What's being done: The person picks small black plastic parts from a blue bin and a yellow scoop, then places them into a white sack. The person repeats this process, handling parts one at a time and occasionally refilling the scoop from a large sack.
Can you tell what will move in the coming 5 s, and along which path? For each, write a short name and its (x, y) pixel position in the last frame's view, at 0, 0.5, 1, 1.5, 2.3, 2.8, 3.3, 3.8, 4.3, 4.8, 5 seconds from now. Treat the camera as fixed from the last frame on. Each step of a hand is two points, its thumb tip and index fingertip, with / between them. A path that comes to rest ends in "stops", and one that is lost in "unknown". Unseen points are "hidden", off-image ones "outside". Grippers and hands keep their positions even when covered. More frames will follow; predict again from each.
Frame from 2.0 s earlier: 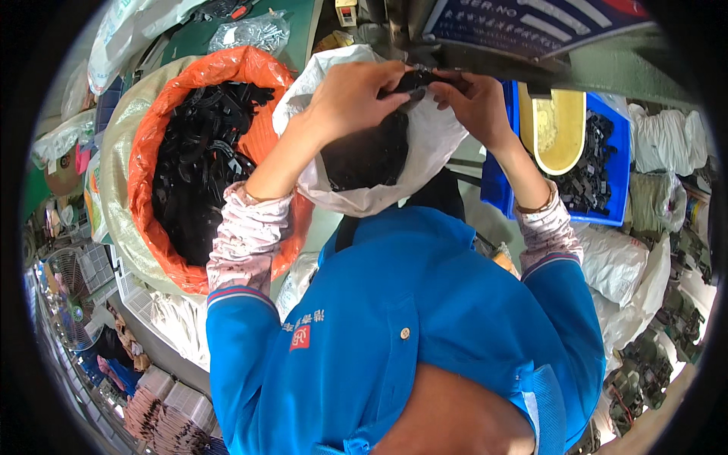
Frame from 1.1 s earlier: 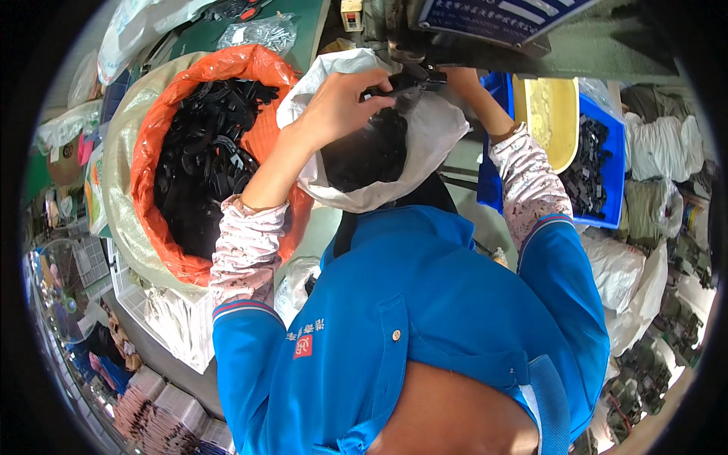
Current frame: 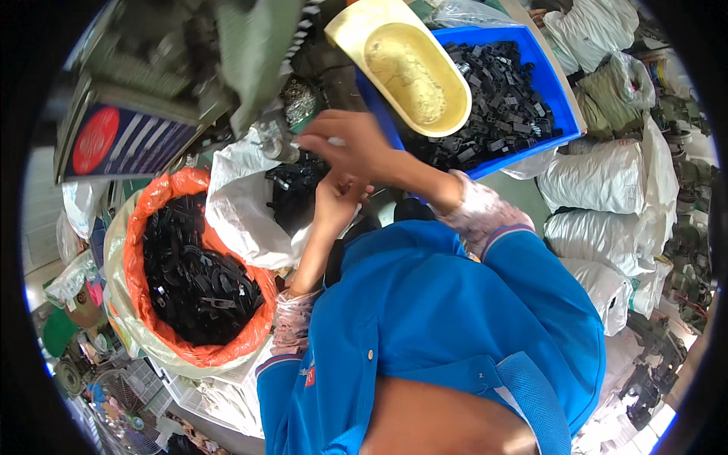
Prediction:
yellow plastic scoop: (404, 66) (412, 66) (384, 52) (405, 40) (410, 45) (411, 44) (413, 67) (401, 135) (386, 224) (349, 376) (340, 376)
left hand: (363, 177)/(362, 169) (395, 108)/(383, 112) (346, 105)/(347, 98) (343, 72)/(346, 64) (350, 71)/(354, 69) (344, 65)/(351, 62) (344, 108)/(346, 98) (353, 206)/(347, 195) (363, 263)/(354, 260) (350, 345)/(346, 349) (344, 355)/(341, 358)
right hand: (314, 139)/(315, 135) (451, 49)/(454, 46) (430, 84)/(432, 69) (398, 83)/(393, 68) (398, 126)/(384, 107) (386, 104)/(371, 89) (372, 109)/(356, 84) (427, 141)/(412, 120) (407, 106)/(403, 95) (330, 311)/(301, 331) (312, 325)/(303, 327)

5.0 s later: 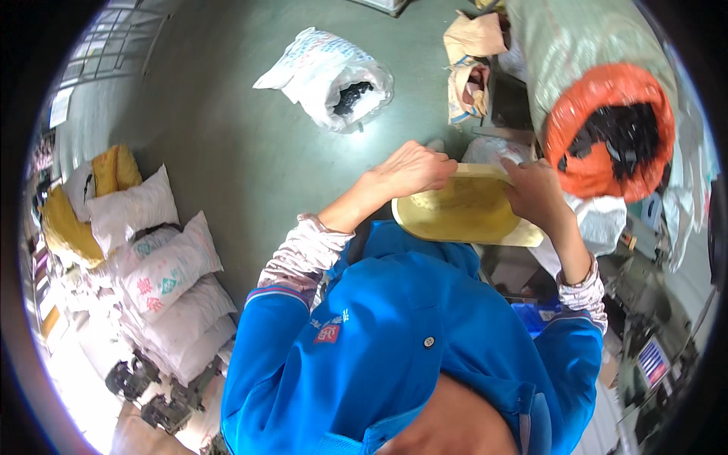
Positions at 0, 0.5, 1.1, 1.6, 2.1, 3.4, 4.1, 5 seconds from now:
yellow plastic scoop: (469, 205) (408, 112) (394, 108) (366, 95) (372, 90) hidden (356, 87) (372, 86)
left hand: (443, 180)/(440, 172) (358, 148)/(360, 145) (370, 161)/(373, 150) (333, 96)/(332, 95) (331, 83)/(336, 84) (310, 71)/(309, 77) (331, 88)/(338, 79) (335, 89)/(338, 85)
right hand: (509, 187)/(511, 172) (435, 122)/(447, 122) (423, 127)/(429, 116) (389, 107)/(395, 110) (386, 109)/(394, 96) (363, 115)/(368, 104) (363, 98)/(363, 86) (401, 115)/(393, 99)

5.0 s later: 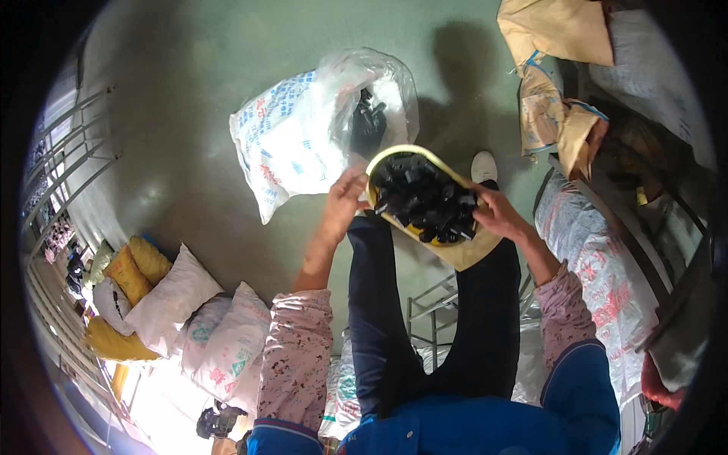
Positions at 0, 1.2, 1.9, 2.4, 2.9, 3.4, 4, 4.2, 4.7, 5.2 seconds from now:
yellow plastic scoop: (432, 205) outside (609, 420) (610, 408) (606, 417) stops
scoopful of black plastic parts: (423, 198) outside (606, 421) (605, 412) (601, 420) stops
left hand: (362, 183)/(363, 167) outside/(547, 445) (591, 416)/(593, 410) (581, 403)/(583, 396) (581, 407)/(585, 399) (585, 409)/(590, 397) (593, 426)/(603, 419) (594, 416)/(599, 411) (600, 386)/(602, 384) (675, 336)/(679, 332)
right hand: (475, 211)/(460, 180) outside (621, 417)/(623, 412) (628, 404)/(632, 397) (617, 414)/(623, 412) (579, 423)/(584, 416) (599, 427)/(606, 427) (607, 422)/(613, 424) (606, 416)/(612, 414) (629, 399)/(634, 395)

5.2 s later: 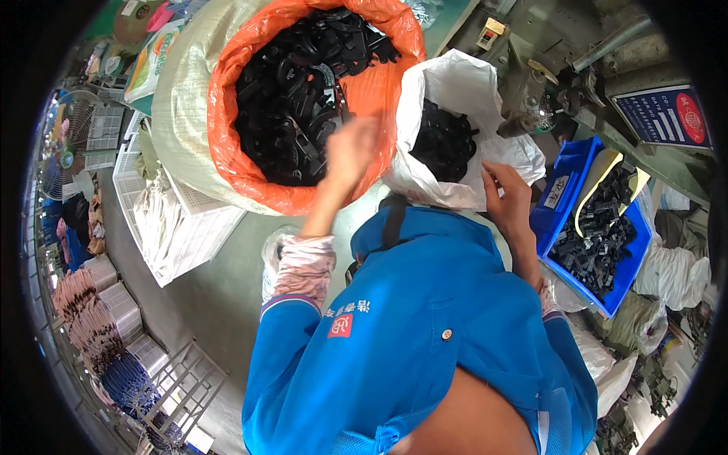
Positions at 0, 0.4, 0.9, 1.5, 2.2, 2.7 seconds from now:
long black plastic piece: hidden hidden hidden (507, 230) (568, 224) hidden
left hand: (371, 134)/(375, 123) (275, 130)/(252, 115) (242, 139)/(242, 135) (497, 234)/(507, 221) (570, 242)/(567, 235) (554, 247)/(559, 241)
right hand: (488, 173)/(488, 162) (511, 198)/(512, 187) (505, 216)/(507, 207) (531, 231)/(532, 222) (582, 249)/(587, 250) (585, 262)/(588, 260)

